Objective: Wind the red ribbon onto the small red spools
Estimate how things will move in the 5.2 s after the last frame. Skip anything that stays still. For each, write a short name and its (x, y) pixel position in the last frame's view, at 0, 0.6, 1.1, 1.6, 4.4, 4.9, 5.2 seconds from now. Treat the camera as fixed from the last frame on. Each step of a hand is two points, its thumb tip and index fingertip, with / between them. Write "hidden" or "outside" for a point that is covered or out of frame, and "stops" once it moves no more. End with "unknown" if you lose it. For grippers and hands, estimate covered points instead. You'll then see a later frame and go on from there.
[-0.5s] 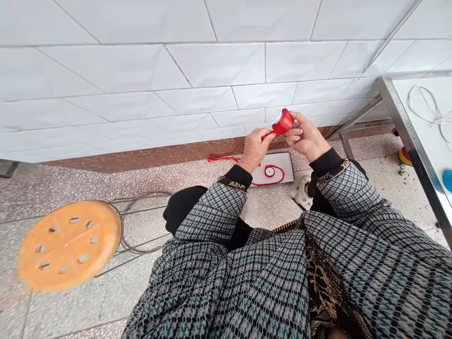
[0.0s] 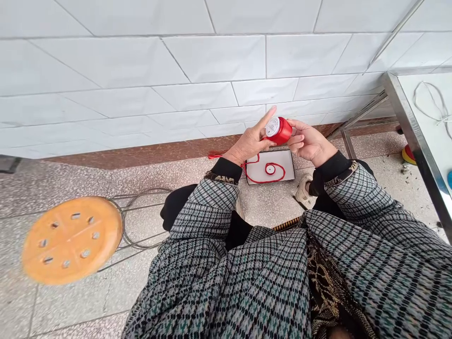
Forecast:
small spool wound with red ribbon: (279, 130) (275, 120) (286, 119) (283, 124) (288, 100) (314, 89) (311, 91)
loose red ribbon: (256, 160) (259, 157) (275, 134) (272, 136) (273, 117) (271, 121) (270, 123)
left hand: (274, 144)/(276, 113) (280, 134)/(271, 113) (280, 133)/(279, 137) (279, 135)/(273, 139) (267, 123)/(269, 113) unknown
right hand: (282, 121)/(282, 124) (273, 125)/(275, 132) (284, 106)/(289, 118) (285, 113)/(286, 116) (290, 88)/(285, 103) (316, 84)/(315, 96) (311, 83)/(311, 98)

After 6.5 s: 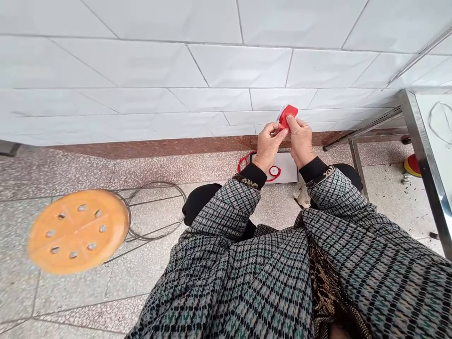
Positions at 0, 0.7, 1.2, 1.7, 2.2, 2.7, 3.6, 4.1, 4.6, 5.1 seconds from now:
small spool wound with red ribbon: (288, 117) (285, 125) (286, 126) (281, 134) (280, 125) (284, 131) (285, 127) (286, 131) (283, 132) (290, 128)
loose red ribbon: (278, 131) (271, 167) (270, 168) (263, 166) (274, 158) (272, 165) (274, 160) (270, 164) (270, 161) (277, 157)
left hand: (286, 129)/(284, 129) (285, 136)/(289, 135) (283, 139)/(279, 147) (283, 145)/(280, 119) (284, 130)/(278, 123) (288, 144)/(278, 123) (291, 134)/(284, 125) (288, 141)/(279, 120) (288, 142)/(285, 124) (290, 138)/(281, 122)
right hand: (286, 107)/(288, 125) (289, 119)/(287, 124) (291, 119)/(293, 126) (286, 126)/(288, 130) (277, 120)/(284, 135) (287, 119)/(291, 126) (282, 119)/(291, 134) (291, 124)/(292, 126) (284, 120)/(286, 132) (286, 116)/(296, 132)

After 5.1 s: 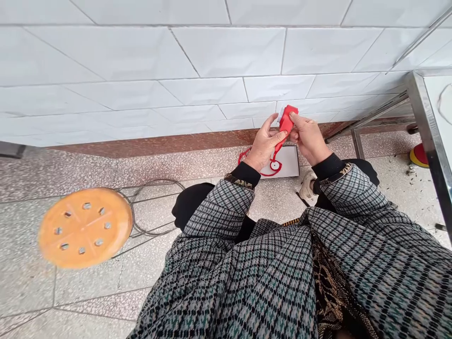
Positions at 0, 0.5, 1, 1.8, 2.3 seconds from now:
left hand: (288, 129)/(279, 112) (284, 132)/(282, 113) (288, 137)/(279, 113) (290, 128)/(284, 120) (288, 135)/(279, 113)
right hand: (284, 105)/(295, 123) (288, 107)/(298, 121) (288, 115)/(291, 120) (283, 113)/(289, 125) (287, 113)/(291, 120)

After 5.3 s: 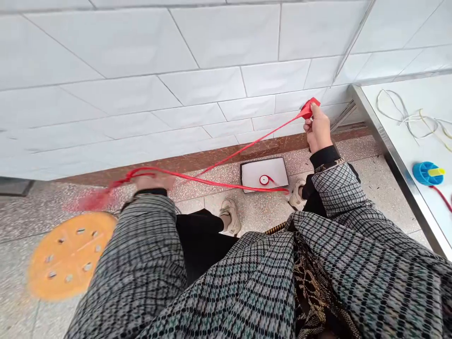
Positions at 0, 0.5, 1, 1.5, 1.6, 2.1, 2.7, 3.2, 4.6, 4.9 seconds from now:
small spool wound with red ribbon: (310, 107) (272, 108) (254, 106) (255, 118) (257, 118) (260, 125) (260, 128) (259, 137) stops
loose red ribbon: hidden (254, 141) (253, 162) (256, 162) stops
right hand: (310, 100)/(310, 110) (266, 105)/(274, 120) (247, 106)/(254, 118) (250, 108)/(259, 120) (254, 110)/(260, 120) (261, 116)/(263, 121) (263, 118)/(265, 122) (262, 129)/(262, 131) (263, 124)/(266, 127) (261, 126)/(264, 131)

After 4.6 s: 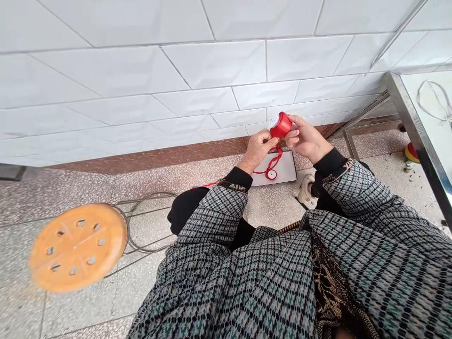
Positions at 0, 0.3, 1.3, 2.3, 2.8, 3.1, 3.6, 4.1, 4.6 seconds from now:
loose red ribbon: (274, 158) (276, 159) (274, 161) (276, 137) (275, 155) (273, 159) stops
left hand: (279, 138)/(268, 147) (279, 138)/(271, 124) (283, 143)/(279, 123) (284, 136)/(280, 132) (283, 131)/(280, 134) (281, 134)/(279, 141) (278, 136)/(279, 137) (279, 138)/(276, 144) (279, 140)/(275, 128)
right hand: (283, 114)/(286, 118) (283, 117)/(284, 123) (286, 122)/(289, 127) (281, 111)/(285, 123) (278, 111)/(280, 120) (281, 117)/(284, 121) (287, 115)/(288, 121) (286, 115)/(287, 122) (284, 118)/(284, 125)

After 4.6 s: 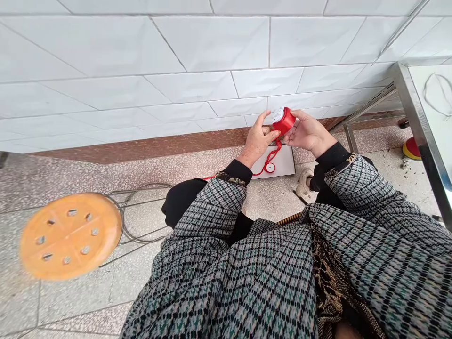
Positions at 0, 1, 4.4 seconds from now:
small spool wound with red ribbon: (283, 121) (282, 117) (451, 104)
loose red ribbon: (273, 153) (275, 149) (253, 194)
left hand: (279, 132)/(276, 120) (281, 128)/(278, 128) (304, 125)/(309, 113)
right hand: (285, 109)/(285, 116) (282, 107)/(281, 116) outside/(427, 122)

